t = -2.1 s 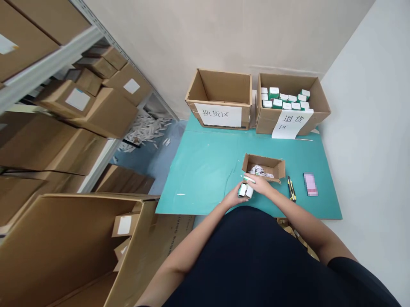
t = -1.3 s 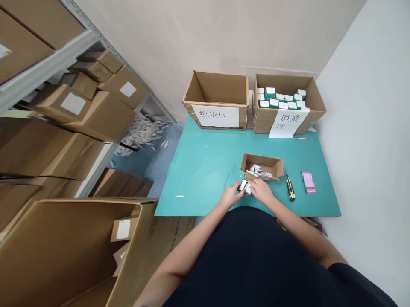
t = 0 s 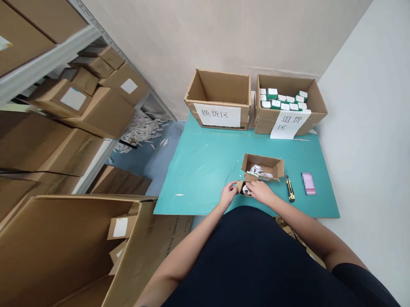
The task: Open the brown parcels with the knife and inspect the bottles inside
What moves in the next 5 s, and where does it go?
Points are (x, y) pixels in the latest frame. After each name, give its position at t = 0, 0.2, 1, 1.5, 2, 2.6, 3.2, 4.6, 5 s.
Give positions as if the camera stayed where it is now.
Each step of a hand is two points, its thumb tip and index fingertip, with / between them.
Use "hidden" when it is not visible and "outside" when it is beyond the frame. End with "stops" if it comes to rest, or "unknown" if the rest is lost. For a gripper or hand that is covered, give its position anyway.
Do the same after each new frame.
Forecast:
white and green product box: (245, 188) (246, 187) (242, 183) (238, 180) stops
light green bottle: (246, 189) (246, 189) (246, 182) (259, 173) (267, 177) (269, 179) (268, 176) (269, 177) (271, 182)
left hand: (239, 186)/(239, 184) (239, 187)/(240, 184) (236, 184)/(235, 181) (232, 181)/(231, 178) (230, 181)/(231, 172) (262, 198)/(263, 180) (262, 195)/(261, 177) (262, 197)/(262, 176) (260, 193)/(268, 186)
right hand: (250, 191)/(245, 184) (250, 190)/(245, 186) (249, 188)/(244, 178) (264, 173)/(268, 159) (279, 167)/(275, 155) (287, 165)/(269, 157) (278, 169)/(270, 160) (281, 168)/(271, 157) (288, 170)/(269, 158)

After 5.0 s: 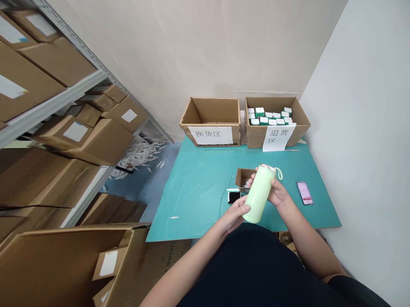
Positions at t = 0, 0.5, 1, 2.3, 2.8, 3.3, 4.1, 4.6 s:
light green bottle: (259, 194) (256, 195) (251, 194) (250, 199) (247, 211) (241, 208) (234, 201) (234, 197)
left hand: (249, 206)/(260, 199) (246, 208)/(258, 201) (239, 204)/(256, 200) (248, 217)/(246, 199) (233, 205)/(230, 196) (232, 195)/(232, 189) (231, 189)/(233, 192) (232, 190)/(233, 193)
right hand: (272, 181)/(256, 171) (268, 179)/(255, 174) (263, 180)/(253, 175) (248, 202)/(253, 177) (248, 221)/(250, 200) (240, 220)/(240, 198) (236, 210)/(228, 198) (238, 206)/(227, 192)

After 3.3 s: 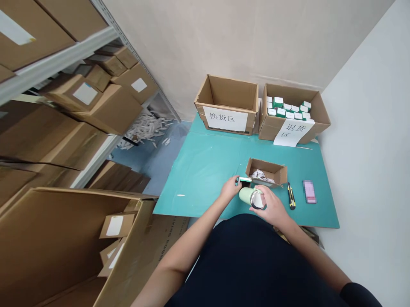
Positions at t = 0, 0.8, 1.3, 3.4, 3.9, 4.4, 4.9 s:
white and green product box: (245, 183) (243, 180) (242, 182) (243, 186) (243, 189) (245, 191) (246, 193)
light green bottle: (252, 197) (245, 189) (245, 185) hidden hidden hidden hidden
left hand: (240, 183)/(240, 177) (239, 177)/(241, 180) (240, 178)/(241, 181) (246, 193)/(243, 182) (245, 194)/(244, 184) (248, 197)/(245, 189) (249, 196)/(247, 190)
right hand: (250, 208)/(253, 188) (246, 199)/(240, 186) (247, 195)/(239, 180) unknown

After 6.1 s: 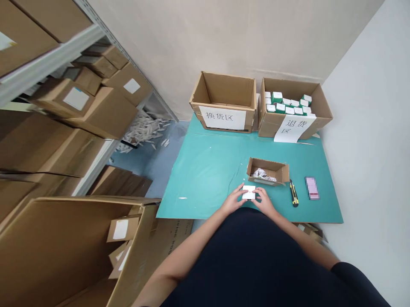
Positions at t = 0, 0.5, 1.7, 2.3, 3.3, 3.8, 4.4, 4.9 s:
white and green product box: (249, 193) (248, 193) (247, 201) (261, 176) (293, 82) (281, 94) stops
left hand: (247, 200)/(248, 191) (247, 200)/(247, 191) (243, 211)/(244, 192) (253, 187)/(253, 165) (290, 85)/(289, 74) unknown
right hand: (252, 200)/(251, 193) (251, 199)/(251, 192) (247, 211)/(250, 193) (267, 189)/(267, 165) (292, 87)/(298, 74) (281, 99)/(283, 92) (286, 93)/(283, 88) (299, 155)/(297, 153)

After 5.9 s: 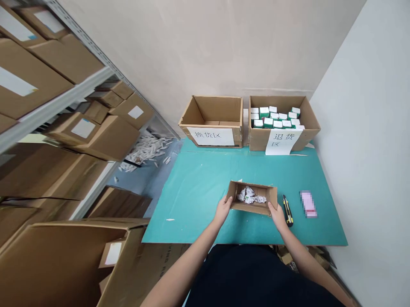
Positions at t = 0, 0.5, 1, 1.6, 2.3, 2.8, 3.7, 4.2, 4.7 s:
open brown parcel with crumpled paper: (252, 198) (241, 222) (255, 241) (292, 294) outside outside outside hidden hidden
left hand: (233, 195)/(234, 196) (219, 218)/(223, 214) (248, 240)/(250, 233) outside/(314, 306) outside outside outside (229, 276)/(231, 265) (159, 288)/(165, 275)
right hand: (268, 201)/(267, 199) (257, 240)/(258, 237) (273, 299)/(274, 286) outside outside outside outside outside/(289, 305) (220, 269)/(223, 256)

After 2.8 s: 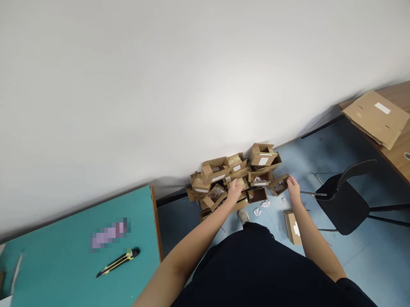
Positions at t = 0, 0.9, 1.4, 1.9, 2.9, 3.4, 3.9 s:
left hand: (243, 185)/(237, 179) (196, 249)/(195, 242) outside outside outside outside outside
right hand: (287, 179)/(289, 175) (235, 201)/(234, 197) (183, 271)/(185, 259) outside outside outside outside

